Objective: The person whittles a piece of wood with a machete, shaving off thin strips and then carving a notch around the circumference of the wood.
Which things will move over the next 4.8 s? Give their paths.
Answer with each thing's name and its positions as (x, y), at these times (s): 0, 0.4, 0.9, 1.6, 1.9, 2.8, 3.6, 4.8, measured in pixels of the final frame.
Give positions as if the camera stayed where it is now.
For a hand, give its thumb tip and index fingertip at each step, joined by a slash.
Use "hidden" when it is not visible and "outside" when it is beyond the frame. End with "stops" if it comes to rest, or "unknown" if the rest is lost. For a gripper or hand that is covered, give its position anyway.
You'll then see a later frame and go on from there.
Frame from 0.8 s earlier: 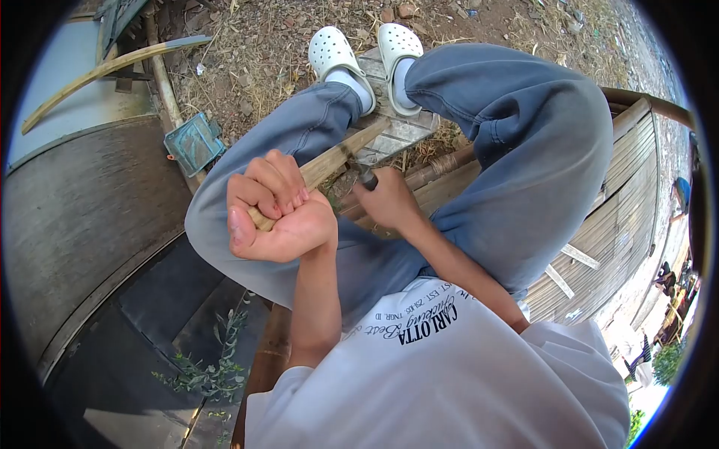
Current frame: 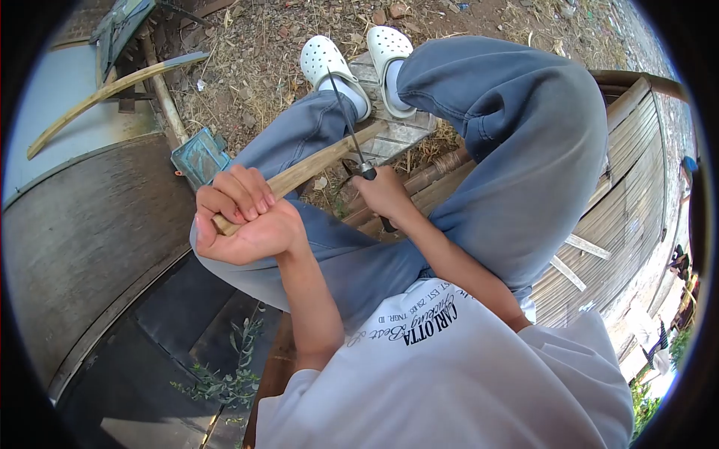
flat wooden stick: (303, 171) (308, 183) (317, 185) (319, 169) (315, 171) (315, 183) (322, 198) (322, 193)
machete with dark handle: (353, 137) (342, 169) (319, 149) (372, 154) (310, 142) (353, 173) (354, 163) (331, 147)
left hand: (190, 215)/(235, 215) (184, 226)/(239, 220) (215, 212)/(256, 203) (203, 200)/(252, 202) (203, 204)/(250, 209) (197, 209)/(244, 213) (214, 223)/(256, 228) (236, 228)/(270, 208)
right hand: (355, 179)/(361, 190) (345, 205)/(351, 201) (340, 211)/(349, 214) (361, 171)/(369, 176) (336, 192)/(348, 196) (353, 186)/(361, 192) (361, 187)/(368, 187) (350, 201)/(360, 202)

